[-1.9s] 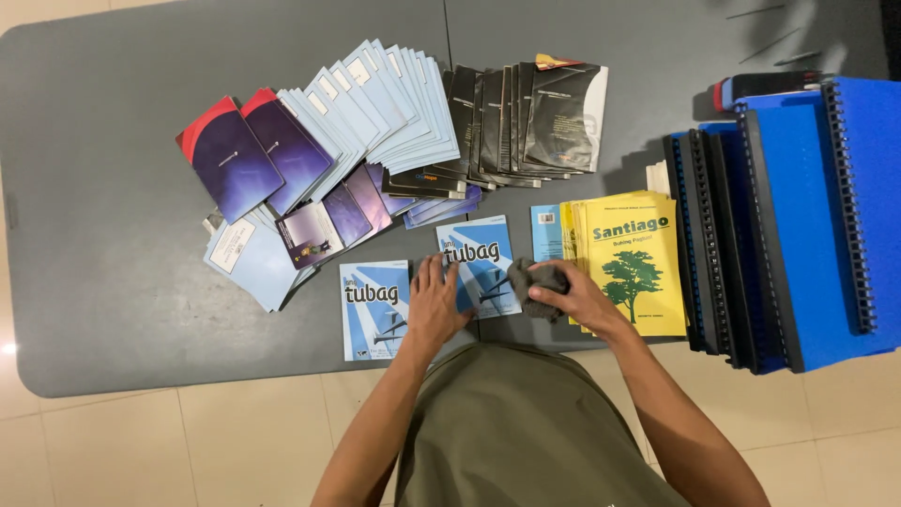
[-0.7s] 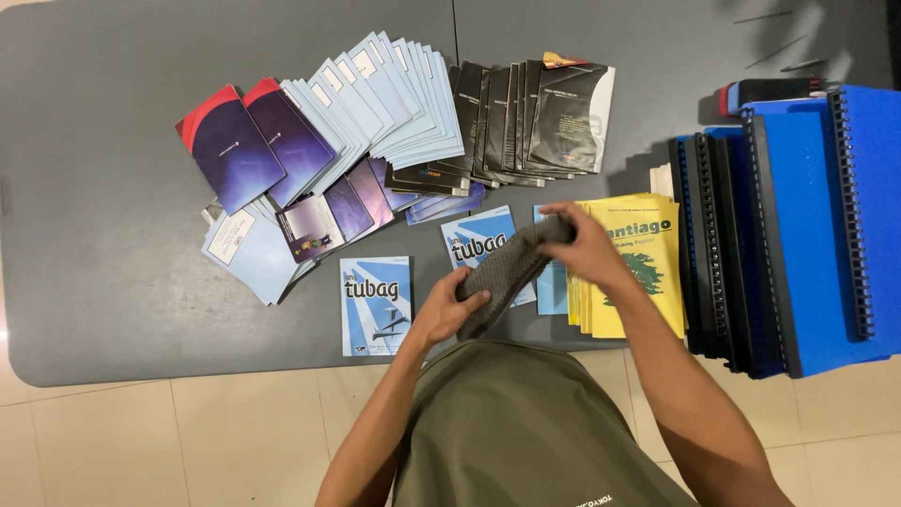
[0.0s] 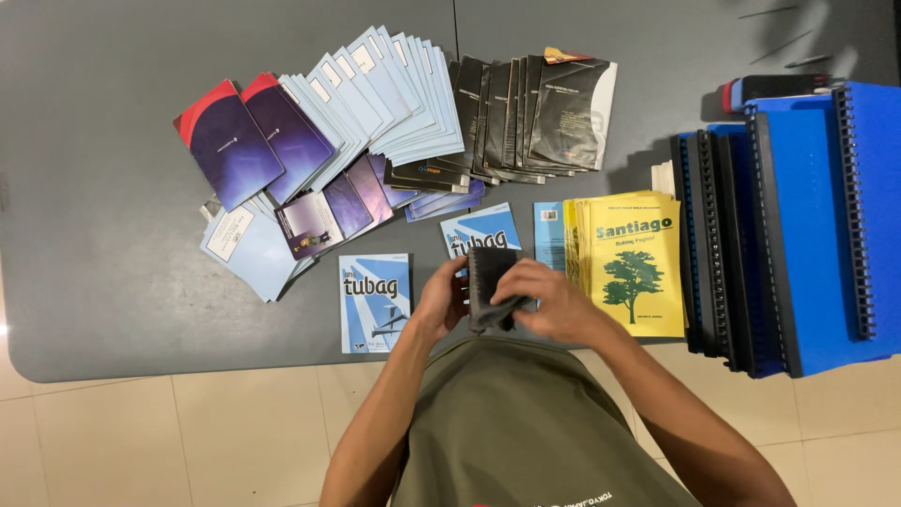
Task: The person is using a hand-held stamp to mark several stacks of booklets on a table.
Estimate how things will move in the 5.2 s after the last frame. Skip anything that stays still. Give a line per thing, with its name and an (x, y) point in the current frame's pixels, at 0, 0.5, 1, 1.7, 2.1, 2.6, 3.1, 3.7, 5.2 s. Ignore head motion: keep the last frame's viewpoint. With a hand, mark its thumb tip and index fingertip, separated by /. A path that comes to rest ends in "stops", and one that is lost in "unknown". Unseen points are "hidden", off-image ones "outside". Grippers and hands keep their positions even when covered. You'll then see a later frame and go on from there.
dark gray folded cloth: (494, 284) (487, 279) (499, 281) (497, 289) (501, 275) (513, 292) (512, 292) (504, 226) (506, 236)
left hand: (462, 259)/(480, 263) (481, 280)/(476, 255) (485, 284)/(481, 250) (496, 306)/(485, 270) (494, 303)/(478, 261) (486, 300)/(467, 238) (482, 305)/(465, 240) (484, 306)/(466, 241) (483, 312)/(472, 247)
right hand: (517, 316)/(498, 300) (508, 292)/(529, 226) (513, 293)/(508, 253) (536, 288)/(521, 283) (502, 295)/(504, 265) (516, 309)/(502, 278) (525, 313)/(504, 282) (516, 239)/(501, 213) (502, 250)/(500, 219)

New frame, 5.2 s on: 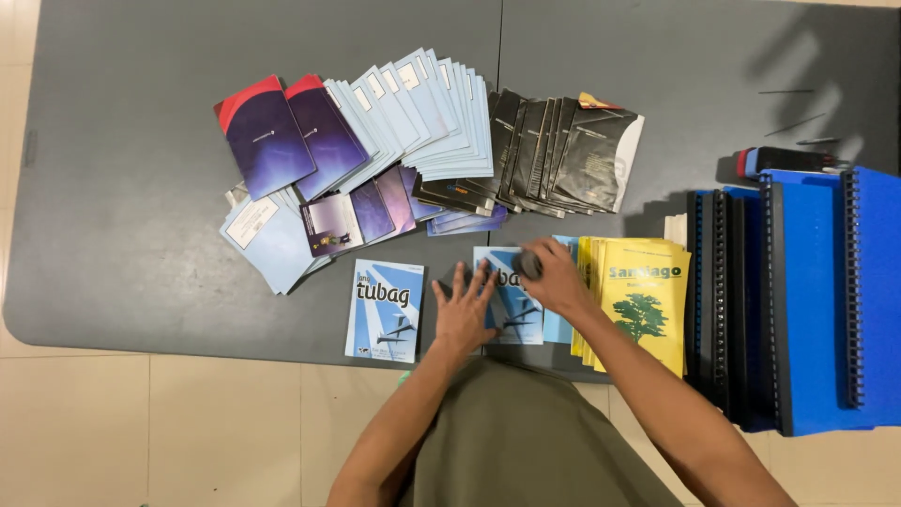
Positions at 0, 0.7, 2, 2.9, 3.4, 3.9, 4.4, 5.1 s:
dark gray folded cloth: (528, 263) (517, 261) (491, 256) (512, 276) (500, 271) (497, 286) (501, 294) (500, 332)
left hand: (495, 336)/(492, 270) (498, 336)/(487, 267) (510, 339)/(486, 269) (508, 338)/(486, 268) (513, 335)/(485, 262) (514, 334)/(481, 262) (511, 333)/(491, 263) (479, 312)/(487, 266)
right hand: (522, 277)/(525, 247) (519, 270)/(516, 249) (498, 268)/(491, 243) (522, 289)/(511, 263) (506, 281)/(499, 259) (505, 300)/(496, 273) (515, 305)/(499, 279) (510, 347)/(498, 323)

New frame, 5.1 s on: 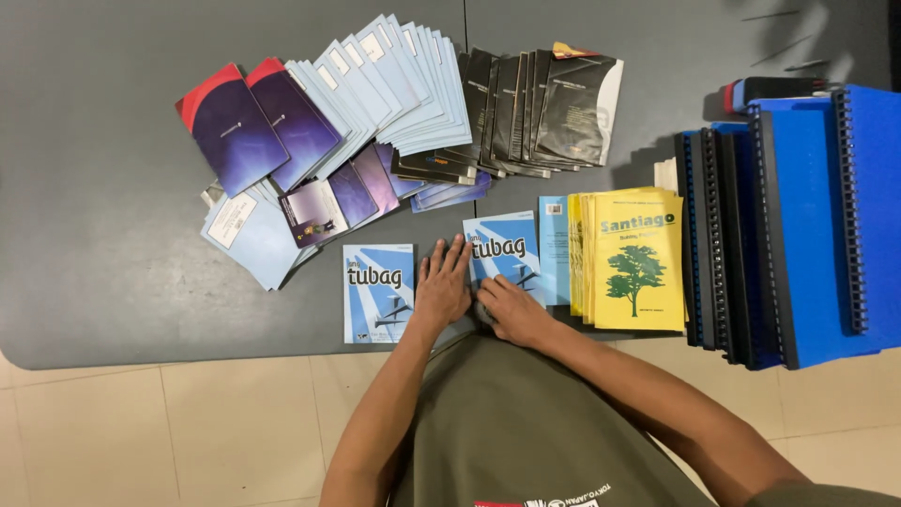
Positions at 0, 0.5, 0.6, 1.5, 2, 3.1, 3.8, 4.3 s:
dark gray folded cloth: (486, 307) (495, 314) (494, 314) (510, 297) (499, 264) (511, 304) (519, 294) (514, 271)
left hand: (463, 289)/(467, 242) (477, 295)/(467, 241) (478, 293)/(467, 241) (483, 309)/(465, 240) stops
right hand: (497, 321)/(482, 298) (507, 329)/(488, 303) (506, 328)/(488, 302) (530, 310)/(504, 295) (504, 278)/(492, 256) (520, 318)/(503, 298) (529, 307)/(509, 281) (521, 287)/(509, 264)

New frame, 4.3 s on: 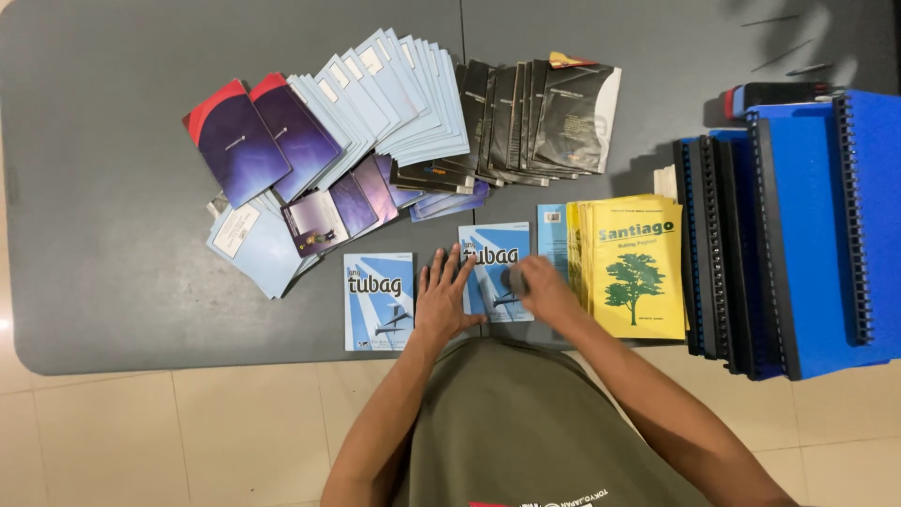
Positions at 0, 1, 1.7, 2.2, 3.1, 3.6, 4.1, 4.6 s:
dark gray folded cloth: (517, 280) (503, 248) (515, 279) (521, 245) (515, 313) (532, 281) (538, 266) (512, 225)
right hand: (524, 295)/(512, 273) (498, 256)/(508, 232) (513, 292)/(512, 267) (510, 252)/(524, 234) (515, 334)/(510, 302) (528, 296)/(533, 268) (541, 286)/(540, 249) (526, 249)/(522, 215)

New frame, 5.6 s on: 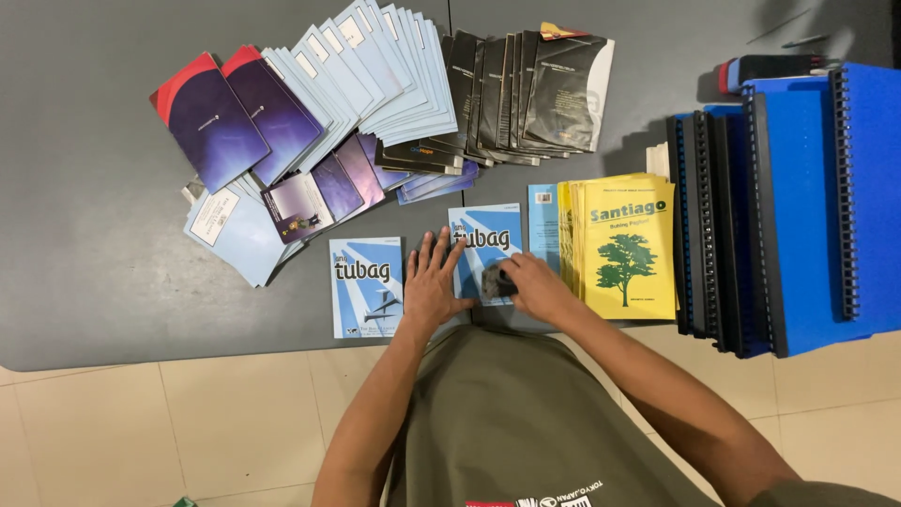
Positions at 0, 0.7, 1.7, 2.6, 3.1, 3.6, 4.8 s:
dark gray folded cloth: (498, 282) (490, 309) (473, 303) (469, 294) (464, 253) (468, 214) (504, 287)
left hand: (473, 306)/(462, 238) (467, 304)/(463, 238) (448, 274)/(467, 242) (453, 305)/(447, 235) (458, 307)/(444, 234) (459, 308)/(447, 237) (465, 309)/(464, 243)
right hand: (518, 296)/(502, 265) (508, 325)/(492, 294) (487, 312)/(475, 288) (483, 312)/(468, 279) (479, 273)/(462, 241) (477, 234)/(478, 198) (524, 309)/(513, 280)

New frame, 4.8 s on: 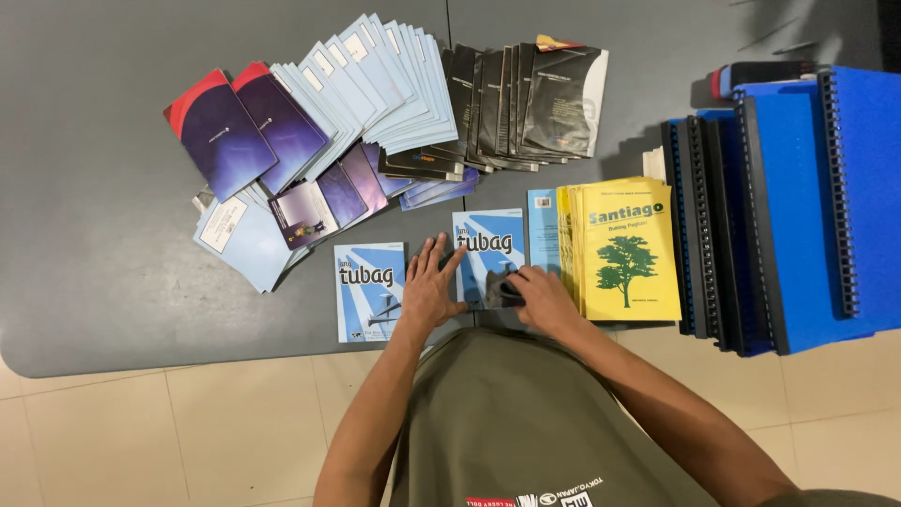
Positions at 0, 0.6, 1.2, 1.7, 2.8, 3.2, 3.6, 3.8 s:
dark gray folded cloth: (504, 289) (517, 214) (515, 282) (555, 266) (515, 283) (500, 290) (505, 249) (509, 263)
light blue tubag booklet: (490, 259) (487, 264) (487, 272) (466, 277) (481, 265) (487, 271) stops
left hand: (466, 311)/(463, 246) (465, 314)/(463, 256) (470, 280)/(443, 262) (487, 282)/(460, 252) (478, 315)/(459, 254) stops
right hand: (524, 311)/(512, 282) (508, 227)/(522, 205) (508, 299)/(521, 282) (546, 269)/(542, 259) (525, 305)/(523, 268) (512, 312)/(508, 276) (507, 274)/(520, 252) (506, 278)/(529, 267)

